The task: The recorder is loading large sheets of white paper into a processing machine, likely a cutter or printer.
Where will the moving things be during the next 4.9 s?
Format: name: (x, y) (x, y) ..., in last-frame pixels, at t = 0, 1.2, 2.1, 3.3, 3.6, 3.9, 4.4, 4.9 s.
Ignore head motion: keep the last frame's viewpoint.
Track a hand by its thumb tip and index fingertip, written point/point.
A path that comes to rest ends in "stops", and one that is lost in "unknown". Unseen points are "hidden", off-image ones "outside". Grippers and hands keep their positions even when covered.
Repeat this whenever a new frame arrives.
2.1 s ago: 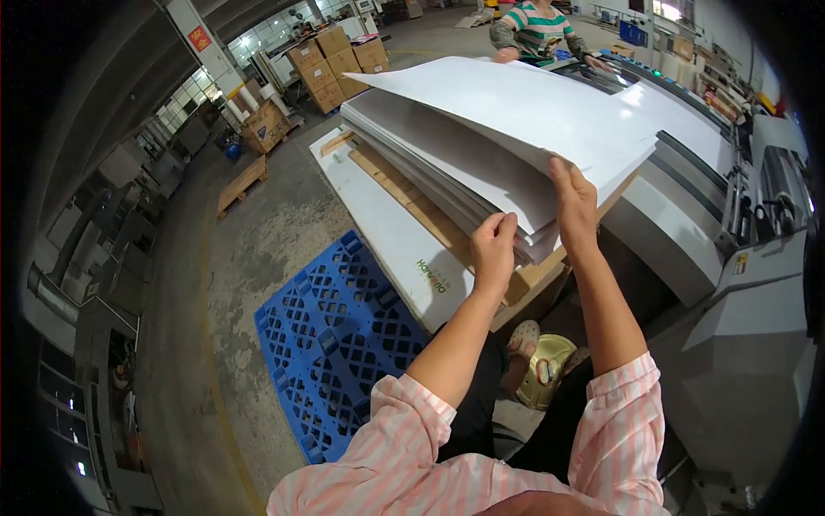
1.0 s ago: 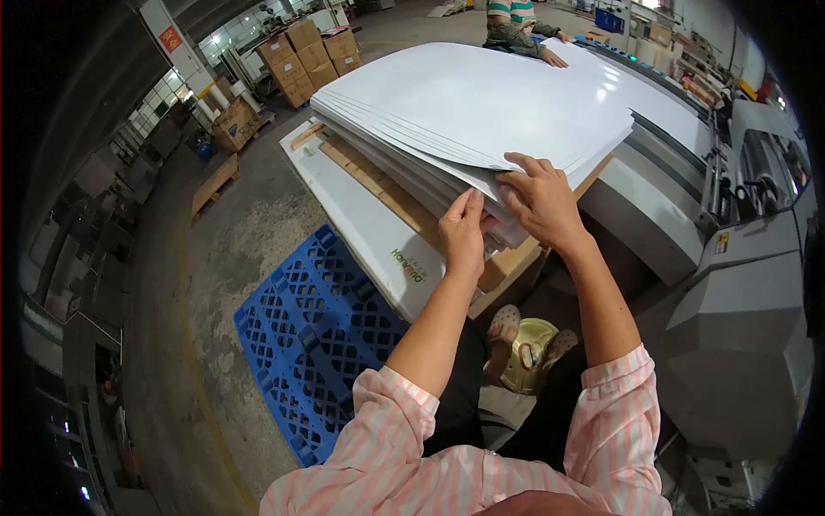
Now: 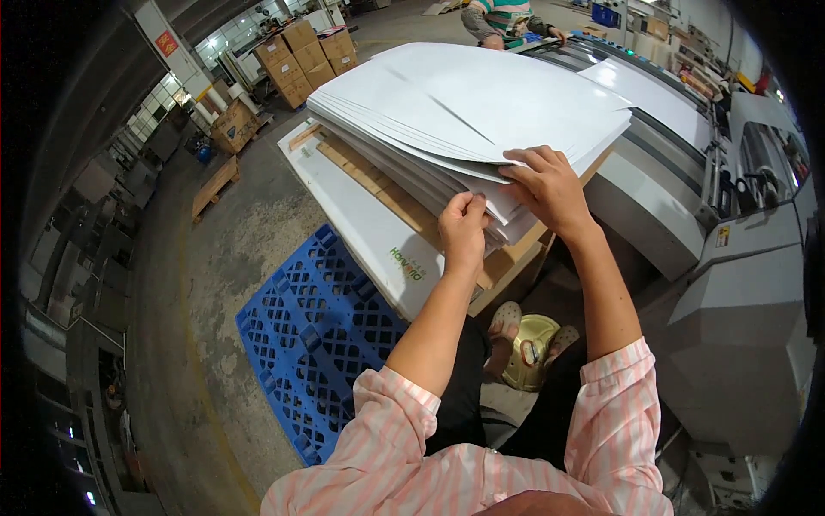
left hand: (480, 196)/(486, 200) (491, 200)/(489, 185) (478, 193)/(465, 181) (477, 199)/(460, 182) (474, 194)/(454, 185) (474, 196)/(458, 183) (483, 196)/(491, 200) (494, 208)/(498, 212)
right hand: (509, 185)/(510, 175) (504, 168)/(504, 166) (524, 201)/(506, 187) (517, 199)/(498, 181) (518, 198)/(504, 189) (511, 189)/(510, 178) (505, 183)/(500, 169) (505, 168)/(500, 162)

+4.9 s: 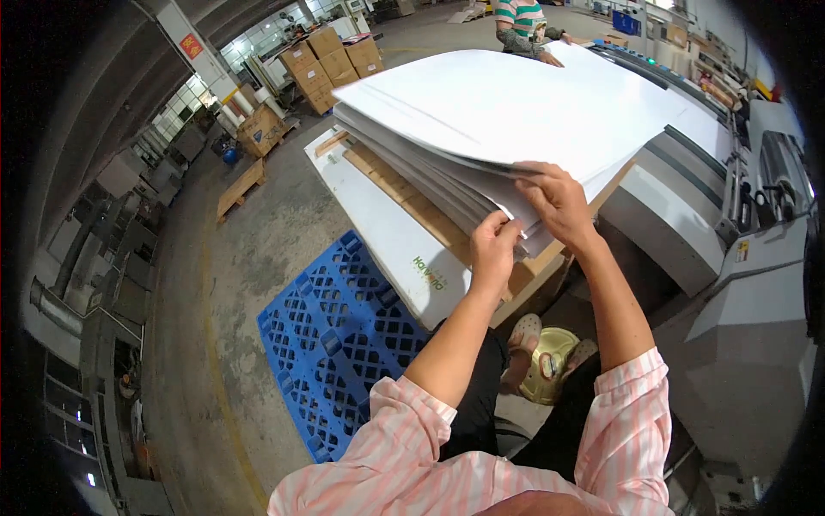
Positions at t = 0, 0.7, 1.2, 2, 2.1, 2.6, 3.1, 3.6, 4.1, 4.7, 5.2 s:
stack of large white paper sheets: (498, 114) (508, 108) (499, 127) (497, 127) (499, 128) (495, 128) (515, 127) (500, 135) (508, 139) hidden hidden
left hand: (517, 221)/(521, 225) (519, 216)/(524, 214) (512, 216)/(522, 220) (516, 219)/(522, 221) (517, 218)/(522, 220) (517, 222)/(523, 220) (507, 222)/(485, 199) (504, 212)/(493, 201) (513, 215)/(521, 221) unknown
right hand: (528, 181)/(523, 175) (547, 158)/(542, 159) (534, 219)/(533, 211) (520, 195)/(517, 189) (519, 197)/(514, 192) (531, 206)/(530, 196) (542, 246)/(547, 215) (582, 235)/(582, 220) (574, 245)/(572, 235) (588, 241)/(590, 236) (607, 321)/(607, 309)

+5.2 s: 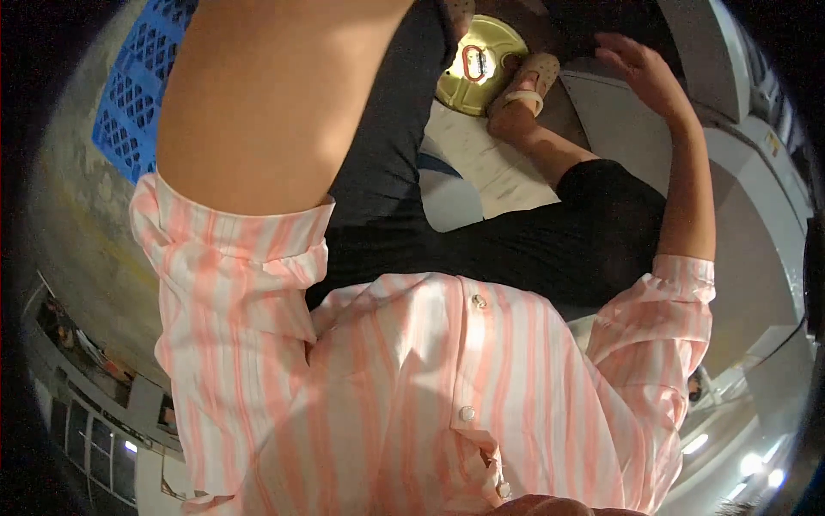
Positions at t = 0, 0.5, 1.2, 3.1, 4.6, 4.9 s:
right hand: (605, 54)/(601, 36) (602, 97)/(603, 88) (594, 108)/(589, 97) (568, 17)/(576, 11) outside unknown

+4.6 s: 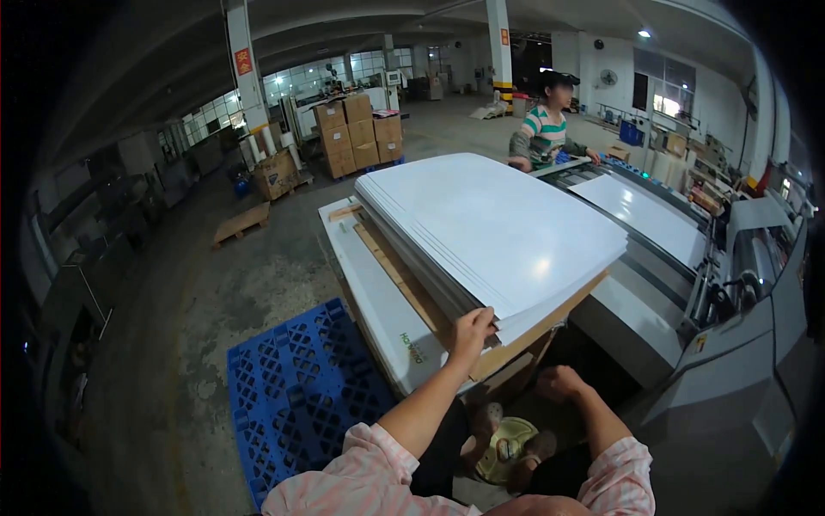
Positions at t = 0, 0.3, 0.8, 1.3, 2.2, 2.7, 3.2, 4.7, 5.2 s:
left hand: (489, 306)/(495, 312) (491, 306)/(493, 311) (493, 312)/(495, 315) (486, 303)/(496, 305) (484, 306)/(467, 291) (490, 300)/(483, 294) (483, 298)/(488, 293) (484, 298)/(475, 288) (486, 303)/(472, 293)
right hand: (540, 382)/(541, 377) (552, 320)/(555, 323) (520, 300)/(525, 291) (506, 308)/(506, 299) (516, 282)/(515, 277) (514, 280)/(512, 273) (503, 302)/(503, 285) (510, 307)/(508, 295) (532, 255)/(520, 263)

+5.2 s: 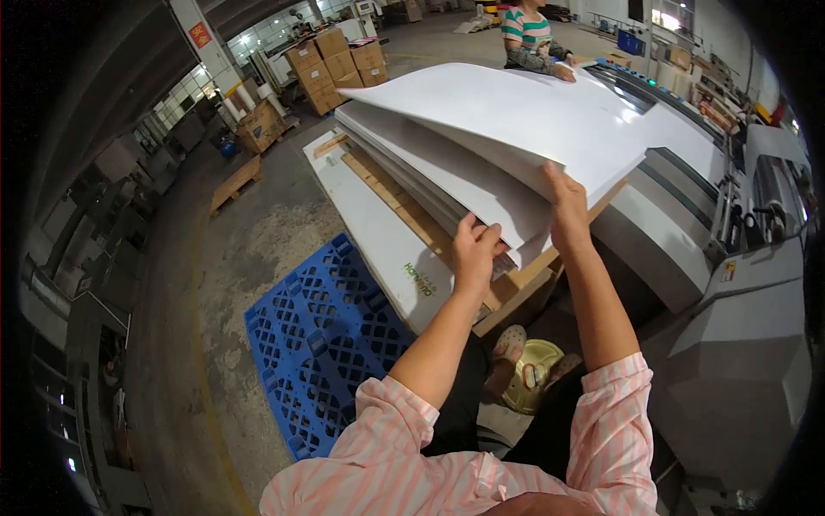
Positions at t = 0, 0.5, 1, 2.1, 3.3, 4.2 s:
left hand: (495, 225)/(478, 214) (487, 219)/(491, 210) (488, 217)/(491, 209) (499, 228)/(507, 234) (483, 222)/(475, 204) (490, 219)/(460, 206)
right hand: (543, 166)/(529, 176) (529, 219)/(514, 201) (514, 222)/(518, 214) (556, 164)/(540, 174) (526, 221)/(506, 196) (526, 208)/(523, 198)

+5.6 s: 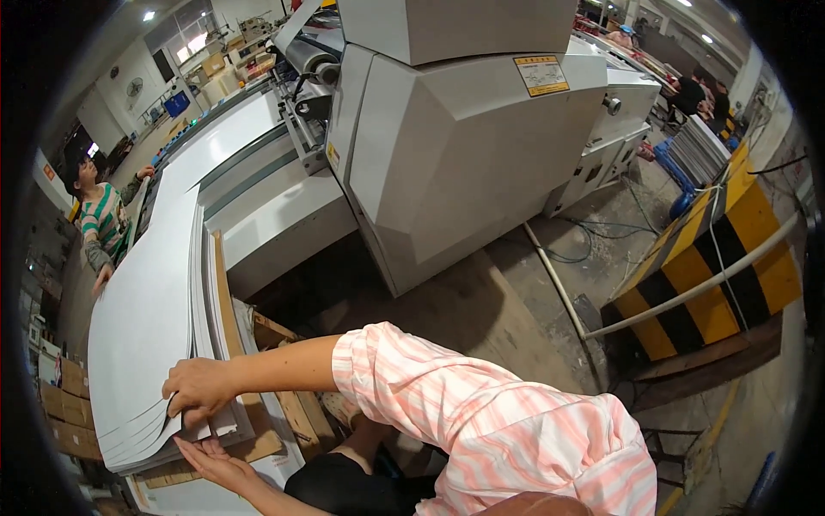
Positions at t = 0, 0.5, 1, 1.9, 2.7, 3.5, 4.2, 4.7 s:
stack of large white paper sheets: (148, 333) (144, 337) (152, 323) (154, 322) (152, 358) (132, 384) (127, 391) (130, 393)
left hand: (182, 445)/(177, 435) (192, 446)/(180, 443) (186, 442)/(184, 436) (187, 439)/(194, 435) (210, 431)/(203, 422) (234, 426)/(213, 420) (228, 421)/(211, 420) (197, 437)/(192, 424)
right hand: (192, 428)/(180, 418) (167, 418)/(166, 413) (191, 416)/(181, 418) (153, 391)/(166, 391) (212, 424)/(196, 421) (188, 409)/(184, 405) (202, 392)/(186, 406) (195, 420)/(195, 404)

